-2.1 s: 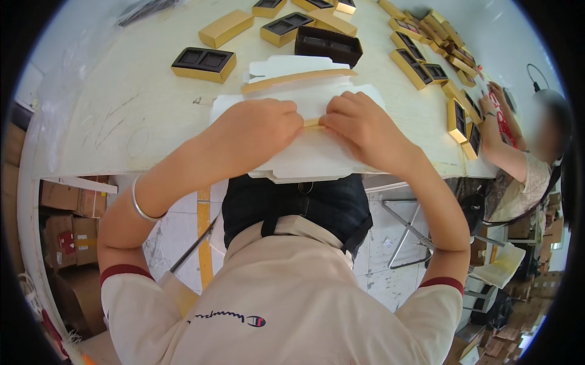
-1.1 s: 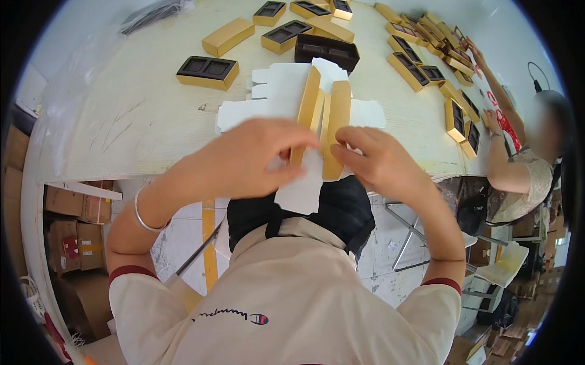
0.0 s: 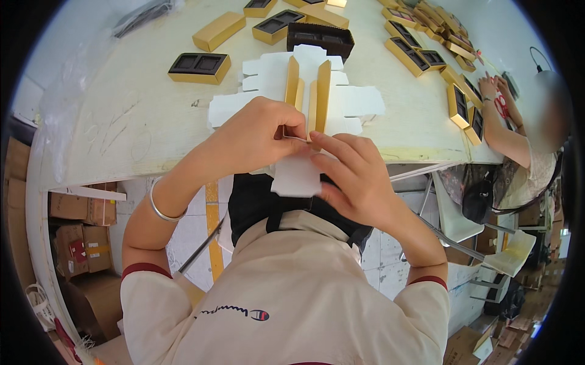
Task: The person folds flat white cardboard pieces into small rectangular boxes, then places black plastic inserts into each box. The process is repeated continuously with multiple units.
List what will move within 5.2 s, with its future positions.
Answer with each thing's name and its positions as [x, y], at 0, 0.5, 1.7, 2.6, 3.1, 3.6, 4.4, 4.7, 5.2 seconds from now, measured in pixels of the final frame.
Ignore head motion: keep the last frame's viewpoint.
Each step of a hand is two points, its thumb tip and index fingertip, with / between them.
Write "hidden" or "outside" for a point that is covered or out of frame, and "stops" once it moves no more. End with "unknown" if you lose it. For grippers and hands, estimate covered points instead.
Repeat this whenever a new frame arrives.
gold and white cardboard box: [305, 108] [304, 97] [306, 104] [299, 112] [293, 99] [291, 107] [293, 104] [296, 103] [317, 114]
left hand: [300, 146]/[293, 141] [300, 127]/[301, 104] [278, 122]/[286, 110] [265, 146]/[275, 130] [303, 146]/[295, 136] [291, 154]/[286, 149] [297, 149]/[292, 137] [296, 152]/[287, 144] [310, 156]/[314, 125]
right hand: [317, 187]/[314, 159] [314, 139]/[312, 125] [334, 135]/[330, 122] [337, 151]/[326, 129] [322, 137]/[324, 130] [327, 191]/[304, 155] [308, 149]/[308, 139] [317, 133]/[305, 122] [345, 106]/[322, 81]

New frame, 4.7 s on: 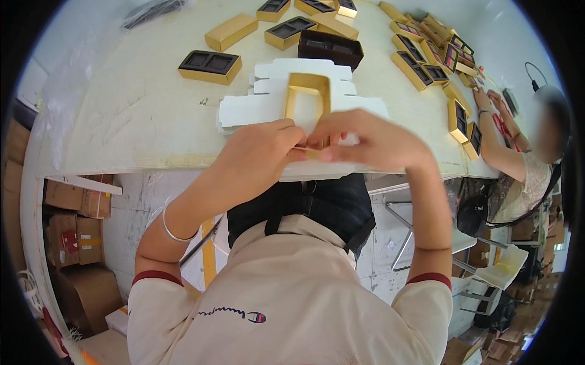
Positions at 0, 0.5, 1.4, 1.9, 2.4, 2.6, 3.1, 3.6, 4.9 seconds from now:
gold and white cardboard box: [307, 109] [322, 123] [317, 127] [320, 123] [316, 139] [335, 149] [314, 152] [313, 149] [424, 96]
black plastic insert: [331, 46] [331, 46] [337, 27] [379, 127] [370, 140] [341, 129] [323, 134] [324, 132] [425, 89]
left hand: [303, 157]/[295, 149] [317, 162]/[324, 132] [283, 155]/[293, 96] [292, 147]/[311, 84] [301, 158]/[328, 102] [296, 154]/[322, 102] [314, 166]/[332, 100] [325, 164]/[329, 104] outside
right hand: [325, 140]/[314, 128] [352, 116]/[331, 90] [358, 42]/[364, 40] [394, 100]/[385, 105] [385, 102]/[380, 117] [383, 97]/[373, 98] [361, 154]/[350, 133] [362, 154]/[349, 130] [349, 169]/[351, 125]

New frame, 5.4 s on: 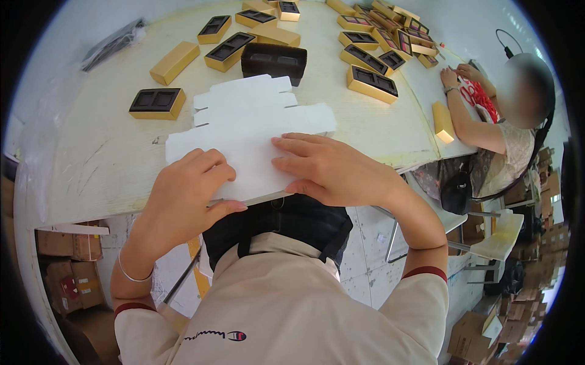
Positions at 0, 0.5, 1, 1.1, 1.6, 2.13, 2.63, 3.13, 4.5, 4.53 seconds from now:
gold and white cardboard box: [251, 141] [251, 136] [250, 130] [249, 129] [257, 103] [245, 143] [253, 130] [253, 125] [252, 142] [252, 142]
left hand: [235, 209]/[228, 182] [230, 163]/[230, 154] [233, 172]/[238, 160] [230, 164]/[236, 156] [238, 146]/[229, 115] [233, 118]/[237, 105] [245, 193]/[245, 163] [229, 150]/[234, 141] [242, 194]/[245, 161] [246, 192]/[248, 159]
right hand: [294, 193]/[277, 165] [298, 156]/[297, 148] [286, 166]/[278, 151] [285, 159]/[280, 150] [281, 97]/[285, 102] [309, 179]/[299, 166] [268, 154]/[273, 142] [283, 138]/[281, 137] [260, 177]/[263, 166] [260, 177]/[263, 167]

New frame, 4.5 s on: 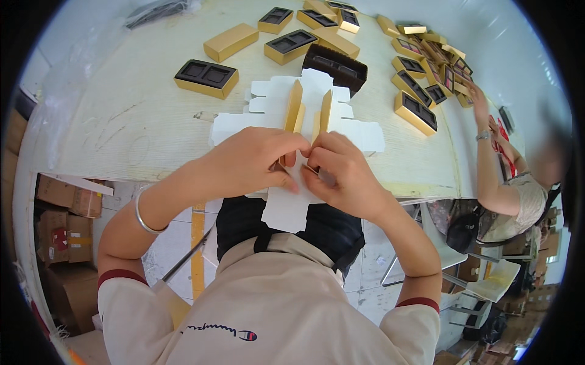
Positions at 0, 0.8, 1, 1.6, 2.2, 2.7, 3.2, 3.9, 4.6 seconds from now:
gold and white cardboard box: [304, 141] [310, 140] [309, 137] [306, 135] [315, 129] [305, 132] [298, 135] [301, 126] [309, 135]
left hand: [289, 189]/[299, 158] [309, 170]/[302, 169] [310, 159]/[308, 145] [303, 183]/[294, 173] [290, 184]/[302, 154] [287, 179]/[282, 162] [295, 177]/[290, 172] [295, 163]/[297, 148] [302, 188]/[288, 166]
right hand: [305, 178]/[312, 169] [320, 174]/[332, 155] [315, 171]/[322, 152] [316, 186]/[312, 170] [330, 182]/[333, 173] [328, 173]/[331, 163] [330, 218]/[323, 183] [311, 171]/[313, 161] [335, 114]/[329, 98]

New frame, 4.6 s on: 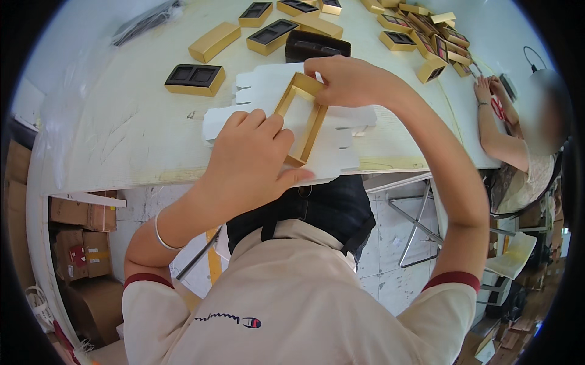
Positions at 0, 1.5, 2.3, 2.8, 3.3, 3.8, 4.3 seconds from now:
gold and white cardboard box: [298, 119] [298, 118] [311, 135] [304, 143] [303, 146] [309, 145] [296, 152]
black plastic insert: [318, 47] [319, 40] [321, 116] [310, 125] [310, 128] [313, 129] [299, 135]
left hand: [296, 171]/[278, 151] [268, 155]/[267, 94] [273, 151]/[291, 96] [275, 152]/[299, 95] [304, 154]/[305, 97] [300, 150]/[312, 103] [266, 159]/[288, 103]
right hand: [323, 95]/[314, 80] [340, 45]/[344, 43] [351, 73]/[346, 90] [349, 147]/[330, 116] [345, 149]/[326, 134] [316, 157]/[317, 128] [325, 156]/[311, 140]

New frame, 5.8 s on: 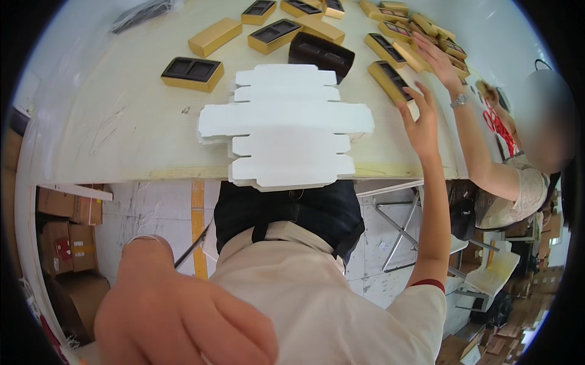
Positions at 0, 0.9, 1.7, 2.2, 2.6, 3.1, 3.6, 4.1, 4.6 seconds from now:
gold and white cardboard box: [388, 85] [431, 145] stops
black plastic insert: [396, 79] [439, 141] stops
gold and white cardboard box: [288, 121] [290, 111] [288, 106] [293, 109] [290, 141] [292, 122] [293, 113] [294, 132] [301, 137]
right hand: [396, 108]/[402, 94] [323, 144]/[318, 127] [313, 117]/[319, 116] [303, 184]/[303, 141] [329, 166]/[334, 156] [316, 146]/[321, 131] [311, 123]/[310, 121] [307, 165]/[302, 153] [326, 174]/[326, 152]

